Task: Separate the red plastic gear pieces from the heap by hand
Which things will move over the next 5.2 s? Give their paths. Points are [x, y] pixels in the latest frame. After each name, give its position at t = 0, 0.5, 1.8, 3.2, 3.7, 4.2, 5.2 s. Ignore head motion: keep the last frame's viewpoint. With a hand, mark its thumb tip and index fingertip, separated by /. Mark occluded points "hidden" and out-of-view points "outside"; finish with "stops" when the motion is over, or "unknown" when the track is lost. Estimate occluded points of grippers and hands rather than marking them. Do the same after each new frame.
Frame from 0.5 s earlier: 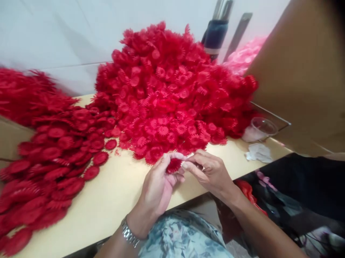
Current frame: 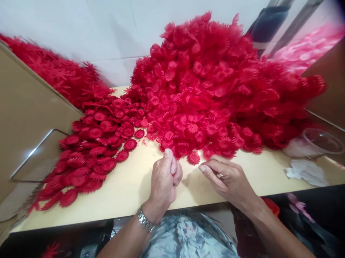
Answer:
red gear-shaped piece stack: hidden hidden [153, 148] [186, 174] [170, 173] [154, 172] [138, 184]
crumpled white tissue: [307, 173] [307, 173] [307, 173] [307, 173] [307, 173] [278, 173] [180, 181]
left hand: [166, 148]/[173, 173] [131, 145]/[145, 133] [140, 141]/[150, 134] [188, 179]/[192, 168] unknown
right hand: [204, 167]/[206, 178] [129, 139]/[125, 129] [153, 146]/[145, 137] [211, 164]/[203, 165] [338, 174]/[330, 170] [287, 174]/[282, 173] [184, 179]/[183, 181]

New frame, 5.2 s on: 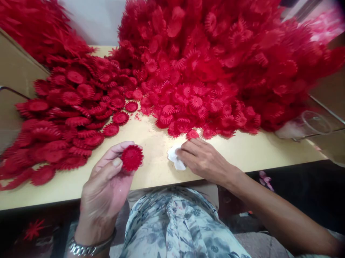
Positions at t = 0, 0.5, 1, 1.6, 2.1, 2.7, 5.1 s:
red gear-shaped piece stack: [132, 158] [112, 164] [100, 168] [101, 167] [103, 170] [100, 172] [151, 148]
crumpled white tissue: [176, 158] [176, 180] [156, 186] [187, 161] [144, 149] [138, 147] [283, 142]
left hand: [122, 156]/[125, 144] [98, 165]/[106, 149] [86, 169]/[95, 153] [88, 166]/[96, 152] [90, 170]/[99, 155] [85, 170]/[96, 157] [157, 142]/[157, 141]
right hand: [183, 155]/[180, 157] [183, 181]/[176, 180] [165, 192]/[160, 191] [193, 161]/[187, 161] [149, 147]/[149, 149] [143, 141]/[147, 144] [229, 144]/[222, 135]

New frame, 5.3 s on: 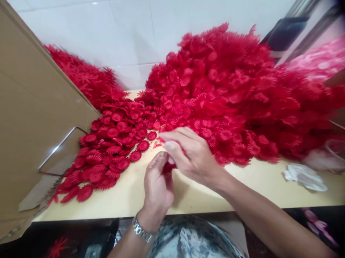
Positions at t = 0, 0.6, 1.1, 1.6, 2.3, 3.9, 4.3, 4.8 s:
left hand: [167, 154]/[169, 157] [111, 140]/[134, 122] [112, 139]/[136, 119] [120, 144]/[139, 126] [123, 145]/[134, 164] [115, 155]/[146, 136] [134, 147]/[140, 140] [103, 149]/[128, 132]
right hand: [168, 143]/[159, 142] [125, 157]/[127, 131] [116, 142]/[130, 121] [128, 129]/[126, 124] [140, 111]/[131, 124] unknown

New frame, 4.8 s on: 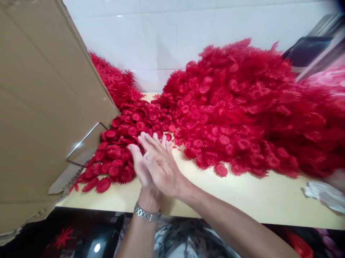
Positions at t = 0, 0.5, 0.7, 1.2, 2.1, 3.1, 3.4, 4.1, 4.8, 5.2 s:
red gear-shaped piece stack: hidden hidden hidden hidden hidden [175, 171] [190, 173] [179, 173] [179, 171] [175, 174]
left hand: [131, 143]/[152, 130] [134, 146]/[150, 127] [142, 143]/[165, 121] [138, 144]/[165, 123] [151, 144]/[171, 130] [179, 155]/[176, 163] [185, 157]/[190, 174] [188, 163]/[184, 174] [185, 166]/[185, 163] [185, 164]/[182, 175]
right hand: [143, 151]/[138, 136] [136, 147]/[146, 125] [155, 126]/[160, 112] [154, 129]/[157, 112] [160, 122]/[164, 109] [201, 148]/[191, 147] [191, 172]/[193, 174] [208, 131]/[202, 125] [205, 130]/[198, 124] [182, 174]/[183, 169]

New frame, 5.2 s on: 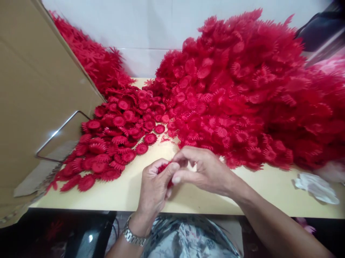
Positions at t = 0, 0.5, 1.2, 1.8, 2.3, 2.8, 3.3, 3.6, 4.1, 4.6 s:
red gear-shaped piece stack: [167, 172] [169, 176] [171, 178] [167, 179] [171, 176] [172, 165] [178, 171] [173, 170] [172, 179] [169, 177]
left hand: [177, 161]/[174, 172] [174, 171]/[175, 168] [169, 162]/[170, 174] [176, 167]/[174, 177] [172, 166]/[177, 172] [183, 157]/[178, 172] [178, 161]/[183, 165] [182, 161]/[181, 167] [173, 162]/[176, 173] [180, 167]/[178, 177]
right hand: [174, 172]/[176, 166] [200, 123]/[193, 126] [184, 156]/[182, 161] [183, 156]/[179, 156] [205, 124]/[200, 127] [178, 175]/[181, 170] [214, 116]/[210, 120] [207, 135]/[198, 131] [203, 137]/[201, 145] [186, 165]/[183, 162]

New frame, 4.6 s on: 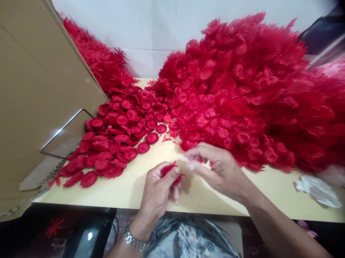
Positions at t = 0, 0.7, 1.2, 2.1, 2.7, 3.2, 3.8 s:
red gear-shaped piece stack: [171, 175] [174, 171] [184, 175] [179, 181] [177, 177] [181, 170] [189, 175]
left hand: [182, 166]/[179, 175] [184, 163]/[183, 173] [183, 160]/[184, 175] [179, 162]/[183, 179] [188, 168]/[183, 180] [185, 165]/[186, 166] [189, 159]/[189, 175]
right hand: [187, 163]/[185, 160] [223, 122]/[216, 114] [191, 162]/[192, 169] [197, 159]/[196, 165] [190, 169]/[190, 165] [234, 122]/[223, 113] [194, 167]/[197, 176]

